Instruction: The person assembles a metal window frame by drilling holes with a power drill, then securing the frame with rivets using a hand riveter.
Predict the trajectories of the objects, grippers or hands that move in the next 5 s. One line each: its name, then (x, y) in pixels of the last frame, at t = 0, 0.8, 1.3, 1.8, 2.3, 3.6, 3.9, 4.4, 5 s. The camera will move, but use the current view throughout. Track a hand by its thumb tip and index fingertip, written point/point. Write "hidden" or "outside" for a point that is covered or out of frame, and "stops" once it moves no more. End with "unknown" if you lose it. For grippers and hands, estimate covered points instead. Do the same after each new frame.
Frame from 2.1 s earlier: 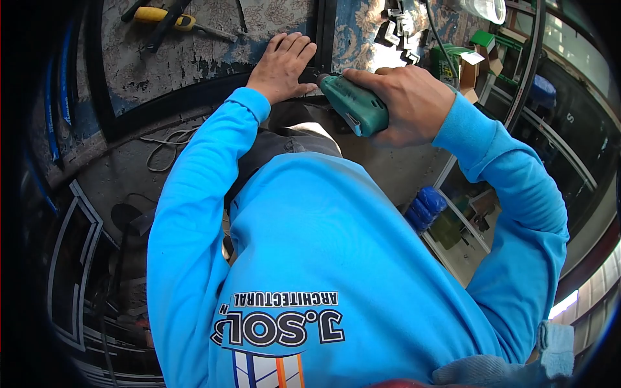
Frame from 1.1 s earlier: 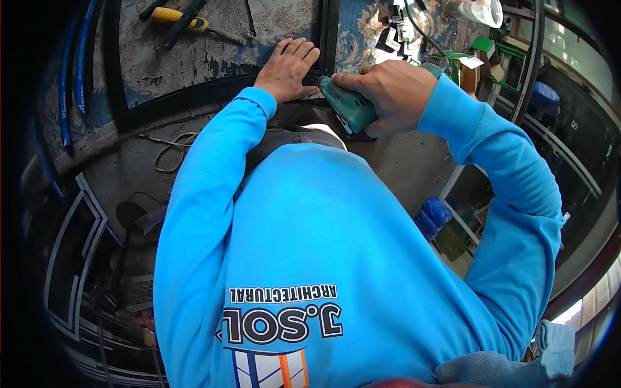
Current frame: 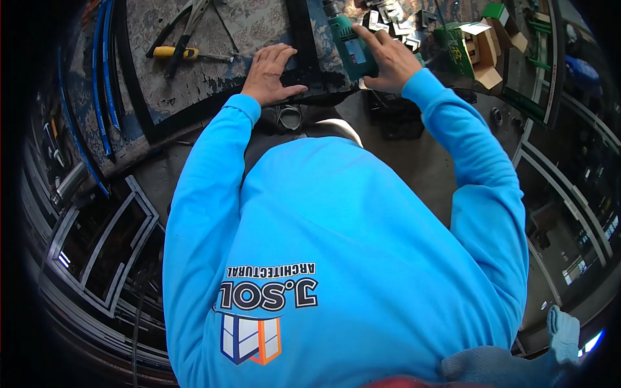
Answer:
metal hand riveter with black handles: (184, 34) (189, 23) (214, 74) (210, 97) (204, 81) (197, 124) (195, 139) (302, 179) (330, 122)
small metal rivet: hidden hidden hidden hidden hidden (182, 130) (262, 131) (377, 143) hidden
left hand: (300, 84)/(293, 48) (195, 43)/(184, 44) (222, 107)/(210, 111) (220, 126)/(213, 127) (212, 118)/(205, 118) (186, 157)/(183, 141) (189, 174)/(188, 160) (278, 198)/(278, 190) (320, 146)/(323, 144)
right hand: (368, 77)/(357, 25) outside outside outside outside (194, 140)/(188, 134) (226, 148)/(212, 107) (284, 195)/(279, 152) (319, 111)/(328, 96)

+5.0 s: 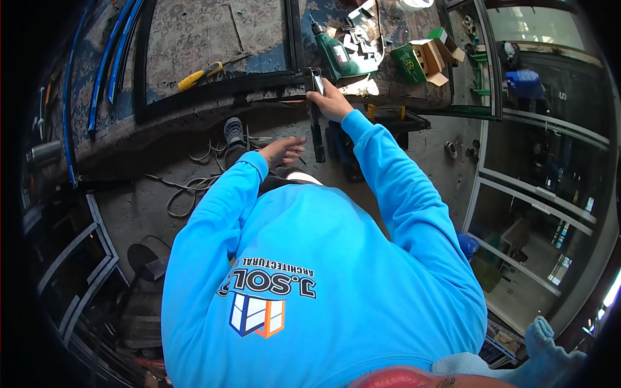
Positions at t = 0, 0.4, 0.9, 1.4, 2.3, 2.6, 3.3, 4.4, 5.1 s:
green power drill: (336, 55) (336, 55) (336, 55) (336, 55) (336, 55) (336, 55) (336, 55) (324, 45) (339, 46)
metal hand riveter with black handles: (315, 109) (317, 100) (317, 100) (318, 105) (313, 94) (316, 104) (335, 106) (221, 21) (221, 21)
left hand: (303, 138)/(303, 145) (336, 134)/(336, 137) (352, 146)/(343, 136) (312, 122)/(335, 134) (345, 142)/(340, 134) (325, 119)/(339, 126) (299, 123)/(301, 128) (141, 117)/(132, 96) (137, 116)/(132, 113)
right hand: (308, 94)/(314, 88) (302, 90)/(312, 80) (298, 99)/(310, 95) (314, 68)/(317, 74) (298, 104)/(310, 99) (309, 111)/(319, 88) (334, 123)/(328, 115) (307, 56)/(322, 32) (329, 54)/(340, 44)

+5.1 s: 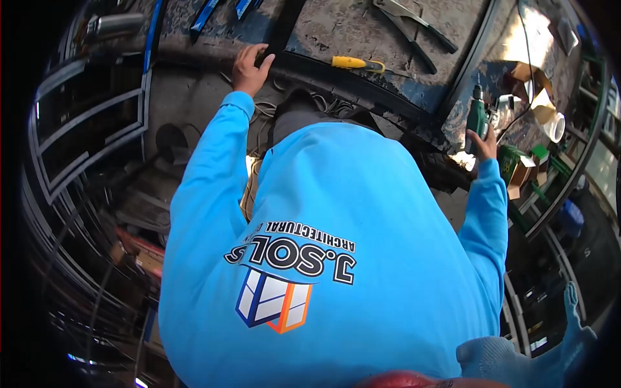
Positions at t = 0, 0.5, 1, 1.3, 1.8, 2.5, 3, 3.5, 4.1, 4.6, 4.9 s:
green power drill: (476, 119) (383, 68) (258, 68) (260, 65) (264, 66) (257, 65) (260, 65) (263, 65) (268, 58) (273, 62) (312, 43)
right hand: (468, 130)/(480, 122) (391, 109)/(397, 47) (263, 87)/(263, 40) (262, 84)/(264, 39) (259, 85)/(267, 40) (252, 82)/(250, 41) (253, 81)/(250, 41) (254, 78)/(253, 40) (256, 72)/(255, 36) (260, 74)/(259, 38) (288, 81)/outside

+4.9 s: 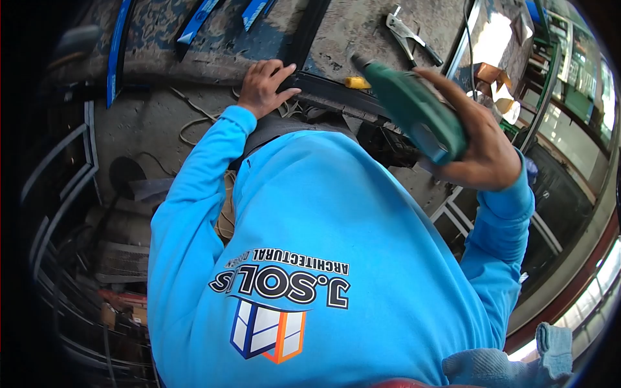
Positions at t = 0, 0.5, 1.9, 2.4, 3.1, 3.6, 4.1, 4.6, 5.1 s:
green power drill: (415, 110) (466, 105) (454, 105) stops
metal hand riveter with black handles: (410, 36) (410, 36) (402, 54) (403, 119) (399, 136) (442, 126) (438, 116) (361, 108) (352, 95)
small metal rivet: hidden hidden hidden hidden hidden hidden (514, 106) (449, 68) (431, 28)
left hand: (295, 91)/(292, 69) (313, 119)/(308, 108) (399, 52)/(399, 55) (406, 115)/(401, 124) (400, 137)/(394, 144) (451, 125)/(444, 130) (448, 113)/(445, 120) (357, 99)/(364, 109) (344, 92)/(341, 106)
right hand: (436, 165)/(424, 74) (461, 126)/(484, 102) (489, 78)/(490, 75) (492, 78)/(493, 76) (493, 81)/(496, 78) (519, 111)/(521, 100) (524, 109)/(529, 100) (460, 64)/(477, 57) (377, 142)/(438, 85)

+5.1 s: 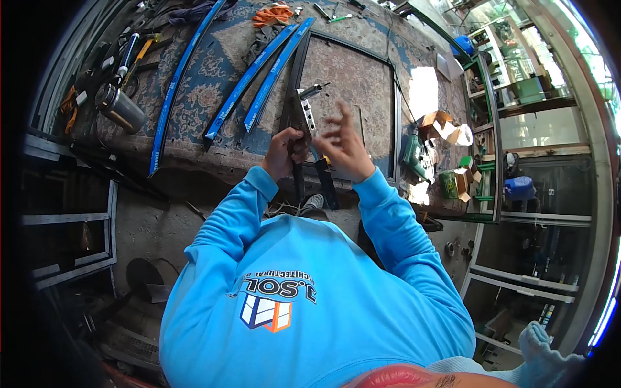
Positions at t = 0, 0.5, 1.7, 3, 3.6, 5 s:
metal hand riveter with black handles: (310, 139) (329, 130) (315, 180) (316, 179) (316, 178) (309, 177)
small metal rivet: (325, 84) (345, 87) hidden hidden hidden hidden
left hand: (301, 131)/(302, 139) (314, 134)/(326, 134) (281, 204)/(277, 196) (301, 221)/(294, 214) (302, 219)/(296, 212) (343, 204)/(337, 200)
right hand: (319, 141)/(334, 103) (340, 162)/(344, 132) (304, 174)/(304, 169) (311, 163)/(305, 172) (308, 169)/(307, 172) (300, 190)/(309, 184)

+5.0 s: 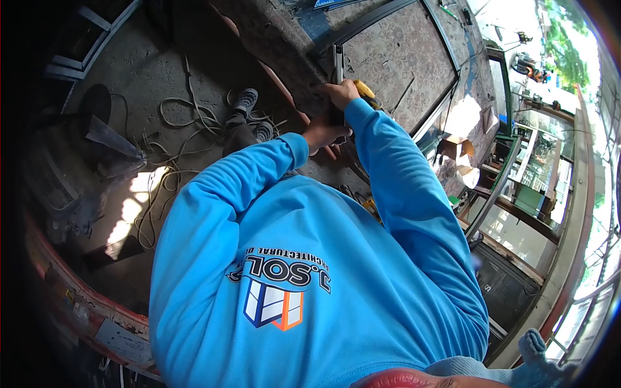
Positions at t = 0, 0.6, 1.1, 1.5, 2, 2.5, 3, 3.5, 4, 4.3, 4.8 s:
green power drill: (425, 154) (425, 154) (425, 154) (425, 154) (425, 154) (426, 149) (451, 127) (367, 54) (361, 48) (363, 40) (357, 26)
metal hand riveter with black handles: (338, 85) (338, 88) (335, 90) (323, 86) (308, 87) (235, 58) outside outside stops
left hand: (356, 130)/(350, 125) (359, 134)/(350, 129) (328, 102)/(337, 127) (337, 115)/(345, 123) (299, 113)/(288, 102) (220, 71)/(210, 57) outside (329, 48)/(330, 33) (326, 49)/(329, 36) (325, 52)/(330, 35) (322, 57)/(335, 32)
right hand: (320, 88)/(330, 93) (312, 92)/(318, 94) (332, 76)/(341, 79) (313, 80)/(324, 74) (357, 130)/(357, 106) (412, 157)/(434, 155) (442, 139)/(459, 128) (385, 78)/(378, 43) (379, 66)/(369, 41) (379, 55)/(369, 32) (367, 37)/(363, 19)

